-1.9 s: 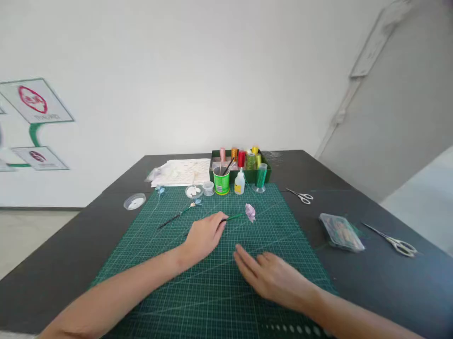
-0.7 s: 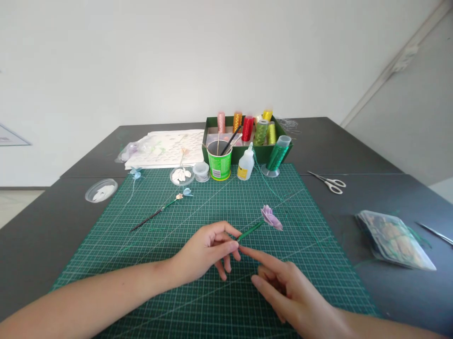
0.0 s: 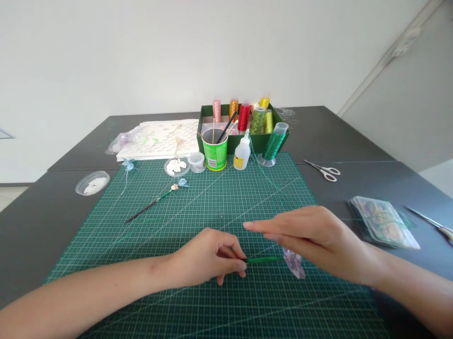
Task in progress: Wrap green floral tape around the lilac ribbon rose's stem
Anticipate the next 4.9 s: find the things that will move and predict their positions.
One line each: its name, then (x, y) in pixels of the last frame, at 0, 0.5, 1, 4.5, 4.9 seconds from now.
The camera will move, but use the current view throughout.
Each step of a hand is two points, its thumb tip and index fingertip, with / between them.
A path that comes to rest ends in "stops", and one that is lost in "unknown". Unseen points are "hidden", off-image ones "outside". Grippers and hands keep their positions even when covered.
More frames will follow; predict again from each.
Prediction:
lilac ribbon rose with green-wrapped stem: (269, 260) (278, 268) (238, 201) (214, 183) (216, 181)
thin green wrapping thread: (248, 229) (239, 211) (239, 220) (401, 155) (401, 168)
left hand: (248, 266)/(240, 268) (248, 272)/(249, 275) (224, 219)/(229, 217) (212, 197)/(211, 195) (215, 198)/(213, 195)
right hand: (264, 235)/(241, 227) (247, 215)/(233, 209) (247, 226)/(234, 223) (440, 141)/(428, 141) (442, 152)/(440, 152)

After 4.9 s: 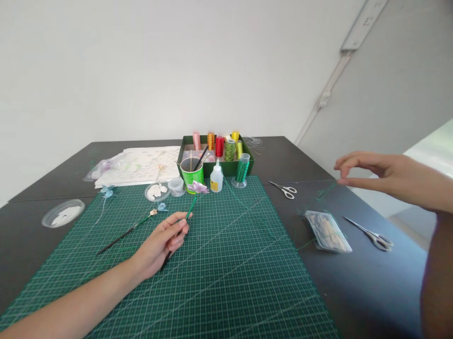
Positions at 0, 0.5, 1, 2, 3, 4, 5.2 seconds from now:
lilac ribbon rose with green-wrapped stem: (192, 206) (193, 206) (193, 206) (197, 208) (211, 231) (215, 234) (238, 302)
thin green wrapping thread: (328, 188) (318, 196) (316, 201) (281, 211) (266, 210) (263, 215) (272, 230)
left hand: (189, 222)/(190, 219) (190, 222)/(190, 219) (192, 223)/(191, 220) (192, 226)/(193, 223) (199, 245)/(204, 246) (204, 249)/(204, 248) (217, 310)/(214, 315)
right hand: (336, 180)/(341, 179) (322, 190)/(326, 188) (324, 184)/(324, 185) (264, 268)/(271, 291) (222, 256)/(216, 256) (217, 270)/(205, 270) (219, 237)/(207, 234)

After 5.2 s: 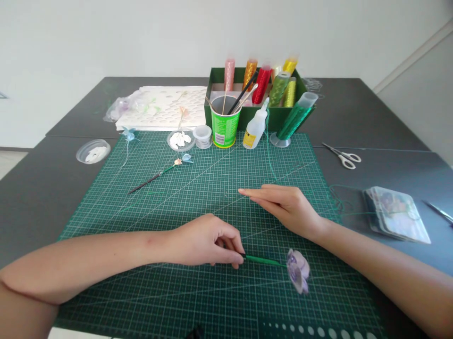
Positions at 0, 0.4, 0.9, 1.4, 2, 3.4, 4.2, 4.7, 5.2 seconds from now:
lilac ribbon rose with green-wrapped stem: (269, 262) (258, 202) (228, 165) (228, 168) (233, 172) (233, 171) (243, 175) (249, 166) (248, 171)
thin green wrapping thread: (338, 202) (338, 201) (338, 202) (338, 202) (339, 203) (336, 201) (364, 211) (368, 204) (364, 200)
left hand: (246, 263)/(242, 265) (235, 219)/(231, 221) (221, 179)/(218, 188) (222, 180)/(220, 181) (224, 184)/(222, 185) (224, 184)/(222, 184) (233, 186)/(229, 185) (241, 179)/(235, 180) (241, 182)/(236, 184)
right hand: (254, 197)/(237, 191) (254, 199)/(241, 194) (254, 209)/(249, 210) (258, 214)/(259, 225) (267, 187)/(270, 186) (257, 201)/(256, 209) (257, 187)/(246, 179) (245, 183)/(239, 186) (254, 191)/(249, 197)

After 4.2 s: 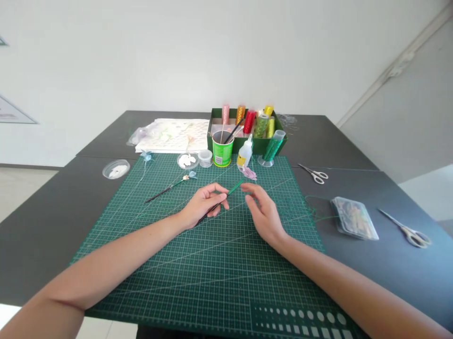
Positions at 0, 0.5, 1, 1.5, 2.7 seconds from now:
lilac ribbon rose with green-wrapped stem: (236, 186) (240, 180) (240, 184) (240, 205) (258, 224)
thin green wrapping thread: (315, 209) (318, 205) (317, 203) (322, 201) (322, 207)
left hand: (229, 194)/(227, 195) (234, 189)/(231, 191) (235, 192)/(232, 194) (244, 216)/(239, 217) (243, 228)/(238, 228)
right hand: (247, 196)/(239, 190) (238, 193)/(234, 196) (245, 199)/(241, 204) (242, 201)/(238, 213) (242, 194)/(235, 195)

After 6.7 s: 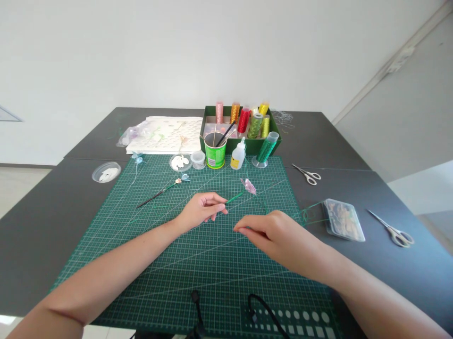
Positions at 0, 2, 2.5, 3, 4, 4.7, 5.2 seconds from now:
lilac ribbon rose with green-wrapped stem: (237, 196) (212, 174) (209, 171) (217, 175) (229, 207) (235, 229) (251, 253)
thin green wrapping thread: (304, 215) (263, 187) (321, 198) (379, 210) (402, 241) (314, 238) (317, 240)
left hand: (227, 207)/(227, 206) (213, 188)/(210, 186) (209, 184)/(208, 181) (214, 189)/(213, 186) (224, 224)/(223, 217) (226, 237)/(225, 239) (231, 253)/(233, 255)
right hand: (241, 228)/(234, 239) (264, 177)/(260, 181) unknown

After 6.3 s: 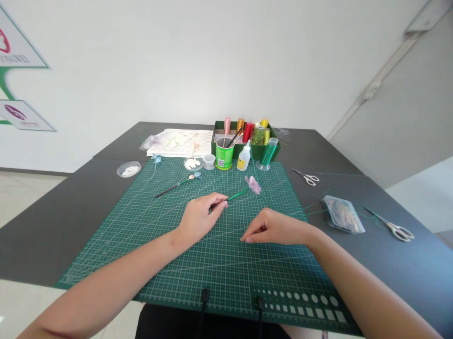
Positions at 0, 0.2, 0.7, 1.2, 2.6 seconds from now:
lilac ribbon rose with green-wrapped stem: (239, 193) (240, 197) (260, 233) (263, 235) (237, 192)
left hand: (225, 203)/(229, 201) (226, 206)/(229, 205) (241, 233)/(240, 233) (243, 235)/(243, 233) (232, 205)/(234, 199)
right hand: (244, 242)/(240, 244) (248, 255)/(240, 255) (251, 207)/(243, 204) (249, 201)/(243, 200) (263, 185)/(259, 185)

